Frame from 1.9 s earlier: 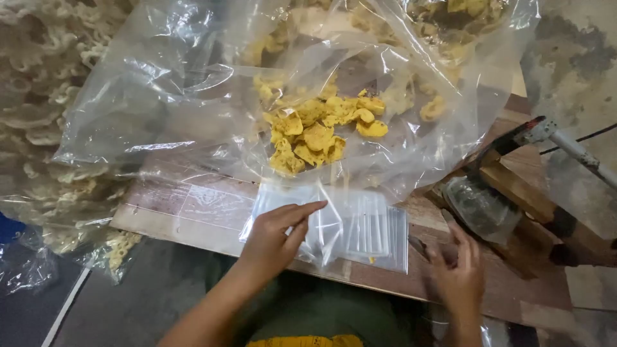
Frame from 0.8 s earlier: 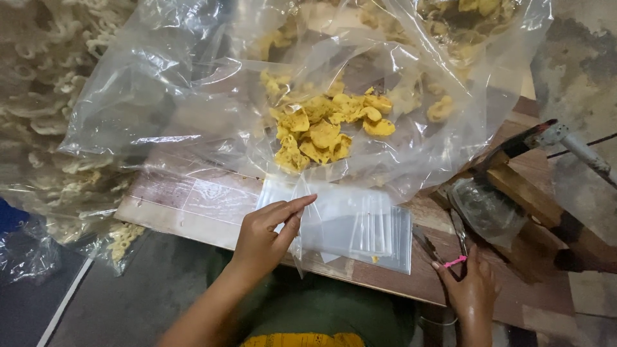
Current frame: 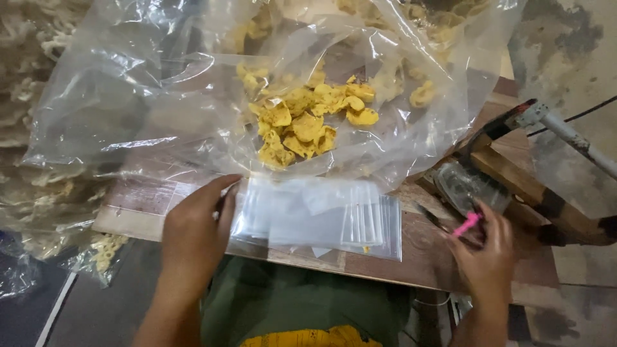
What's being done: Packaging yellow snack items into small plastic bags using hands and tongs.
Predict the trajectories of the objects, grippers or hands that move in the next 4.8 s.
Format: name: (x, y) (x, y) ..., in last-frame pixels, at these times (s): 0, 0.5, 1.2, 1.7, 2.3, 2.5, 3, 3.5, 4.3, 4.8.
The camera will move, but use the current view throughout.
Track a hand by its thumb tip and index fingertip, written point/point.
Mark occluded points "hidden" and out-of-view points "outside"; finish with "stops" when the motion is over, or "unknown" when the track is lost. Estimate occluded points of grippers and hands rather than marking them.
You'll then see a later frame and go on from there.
metal tongs with pink band: (461, 224) (328, 137) (361, 161) (340, 142) (343, 144) (343, 136) (301, 180) (314, 148) (322, 165) (330, 137)
small clear plastic bag: (246, 207) (272, 195) (264, 184) (268, 182) (273, 177) (270, 178) (268, 182) (253, 169) (290, 177) (270, 166)
small yellow chip: hidden hidden hidden hidden hidden (304, 145) (271, 176) (249, 166) hidden hidden
curled yellow chip: hidden hidden hidden hidden hidden hidden hidden (295, 142) (297, 180) (272, 164)
left hand: (231, 195)/(238, 176) (261, 182)/(265, 175) (261, 157)/(268, 156) (261, 161)/(266, 154) (267, 154)/(271, 151) (262, 156)/(266, 151) (270, 161)/(279, 158) (242, 147)/(253, 142) (287, 170)/(291, 155) (250, 147)/(262, 138)
right hand: (445, 239)/(477, 201) (341, 151)/(341, 138) (372, 169)/(372, 150) (353, 157)/(348, 133) (356, 161)/(345, 132) (356, 148)/(350, 127) (324, 168)/(326, 169) (327, 168)/(327, 142) (333, 178)/(334, 160) (341, 148)/(339, 135)

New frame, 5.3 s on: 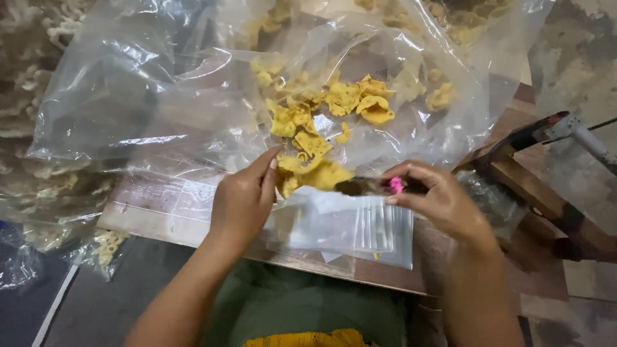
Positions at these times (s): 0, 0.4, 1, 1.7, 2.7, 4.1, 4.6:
metal tongs with pink band: (381, 186) (368, 204) (371, 206) (353, 193) (370, 186) (339, 157) (380, 138)
small clear plastic bag: (288, 175) (277, 176) (301, 166) (293, 158) (312, 152) (253, 96) (291, 159)
round yellow chip: (326, 174) (320, 196) (318, 176) (305, 168) (332, 165) (249, 63) (288, 133)
left hand: (272, 168)/(280, 149) (298, 189)/(310, 168) (321, 192)/(342, 177) (312, 185)/(329, 167) (336, 210)/(327, 162) (224, 118)/(228, 98) (289, 174)/(274, 143)
right hand: (388, 202)/(385, 181) (374, 216)/(369, 199) (375, 217)/(370, 199) (353, 210)/(349, 197) (371, 202)/(375, 189) (344, 167)/(348, 160) (387, 152)/(388, 144)

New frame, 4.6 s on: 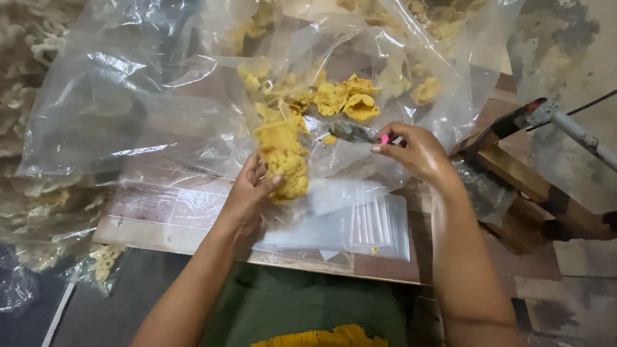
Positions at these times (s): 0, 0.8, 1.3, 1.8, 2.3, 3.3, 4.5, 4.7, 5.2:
metal tongs with pink band: (368, 136) (371, 134) (422, 181) (440, 197) (413, 221) (421, 201) (474, 253) stops
small clear plastic bag: (282, 162) (269, 183) (287, 203) (304, 217) (316, 248) (336, 224) (381, 230) (410, 223) (472, 214)
round yellow chip: (278, 136) (273, 158) (303, 192) (323, 209) hidden hidden hidden hidden hidden
large yellow chip: hidden (322, 113) (347, 182) (382, 187) (351, 227) (352, 211) (390, 218) (416, 218) (477, 210)
left hand: (281, 177)/(265, 147) (267, 202)/(262, 164) (281, 234)/(286, 175) (296, 247)/(308, 188) (304, 265)/(323, 211) (337, 240)/(341, 195) (374, 190)/(386, 200) (410, 197)/(414, 191) (452, 182)/(461, 187)
right hand: (376, 149)/(377, 141) (379, 157)/(376, 145) (449, 182)/(433, 164) (510, 197)/(464, 186) (447, 208)/(420, 200) (427, 218)/(425, 181) (406, 210)/(407, 208) (431, 203)/(427, 199) (533, 216)/(520, 206)

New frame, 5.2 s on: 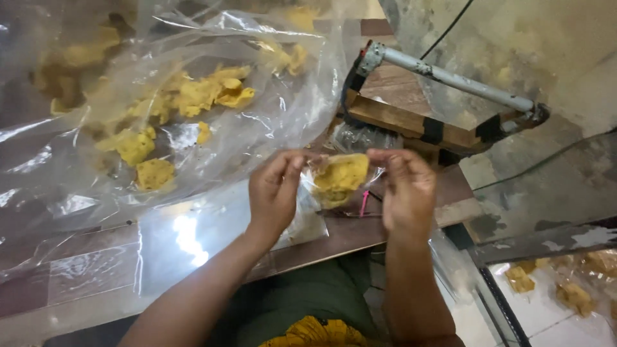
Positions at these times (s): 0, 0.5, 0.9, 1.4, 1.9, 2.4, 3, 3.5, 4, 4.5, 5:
small clear plastic bag: (339, 177) (369, 176) (409, 139) (414, 131) (415, 133) (358, 166) (240, 208) (228, 235) (224, 239) (222, 232) (230, 227)
large yellow chip: (342, 172) (374, 172) (419, 123) (422, 109) (422, 112) (365, 159) (243, 197) (226, 220) (220, 224) (213, 212) (223, 209)
left hand: (301, 156)/(316, 157) (360, 161)/(366, 142) (395, 94)/(395, 96) (400, 77)/(396, 90) (399, 80)/(397, 92) (335, 145)/(333, 152) (186, 188)/(192, 198) (216, 222)/(208, 210) (219, 221)/(213, 212) (186, 213)/(183, 205) (239, 228)/(215, 205)
right hand: (396, 158)/(384, 152) (411, 167)/(409, 155) (472, 114)/(470, 118) (475, 103)/(469, 107) (476, 106)/(470, 107) (414, 137)/(399, 151) (274, 213)/(295, 162) (232, 246)/(251, 187) (248, 222)/(236, 193) (233, 252)/(241, 194) (260, 232)/(258, 199)

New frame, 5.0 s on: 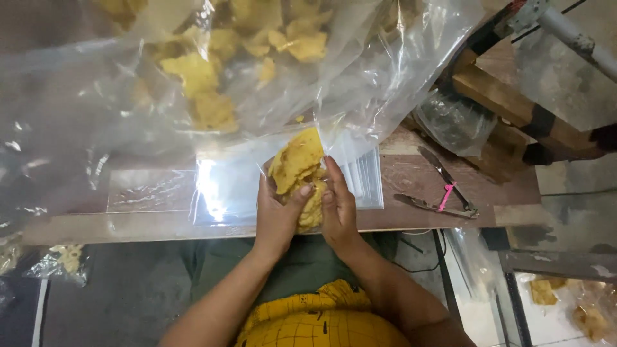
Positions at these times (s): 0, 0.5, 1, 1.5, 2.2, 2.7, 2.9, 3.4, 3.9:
small clear plastic bag: (301, 178) (313, 177) (425, 223) (545, 342) hidden hidden hidden hidden hidden
large yellow chip: (297, 158) (312, 159) (432, 199) hidden hidden hidden hidden hidden hidden
left hand: (316, 183)/(287, 152) (314, 187)/(293, 153) (406, 257)/(392, 193) (418, 280)/(431, 253) (291, 221)/(298, 198) (289, 212)/(291, 205) (288, 210)/(292, 205) (286, 207)/(289, 204) (265, 204)/(270, 200)
right hand: (331, 192)/(332, 156) (315, 220)/(342, 155) (426, 260)/(441, 203) outside (311, 232)/(305, 206) (309, 206)/(303, 200) (309, 204)/(305, 199) (306, 203)/(302, 198) (362, 184)/(354, 182)

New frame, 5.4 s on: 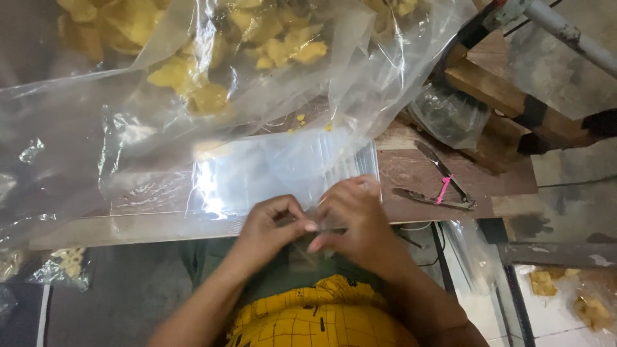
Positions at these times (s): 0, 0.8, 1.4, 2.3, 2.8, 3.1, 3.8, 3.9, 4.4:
metal tongs with pink band: (440, 187) (440, 187) (434, 161) outside (220, 42) (308, 83) (259, 53) (245, 58) (274, 57)
small clear plastic bag: (313, 241) (292, 245) (252, 244) (219, 236) (187, 231) (239, 180) (220, 188) (225, 185) (242, 177)
narrow yellow chip: hidden hidden hidden hidden (177, 60) (225, 131) (219, 174) (226, 173) (243, 164)
left hand: (317, 225)/(307, 227) (284, 229)/(293, 209) (241, 226)/(255, 212) (203, 224)/(217, 210) (169, 206)/(184, 185) (214, 159)/(236, 149) (197, 162)/(221, 155) (200, 161)/(223, 154) (220, 153)/(238, 147)
right hand: (307, 246)/(326, 218) (422, 207)/(457, 164) (425, 184)/(421, 146) (203, 26)/outside (240, 19)/(232, 32) (319, 88)/(292, 68) (271, 62)/(235, 33) (262, 71)/(231, 44) (288, 75)/(263, 36)

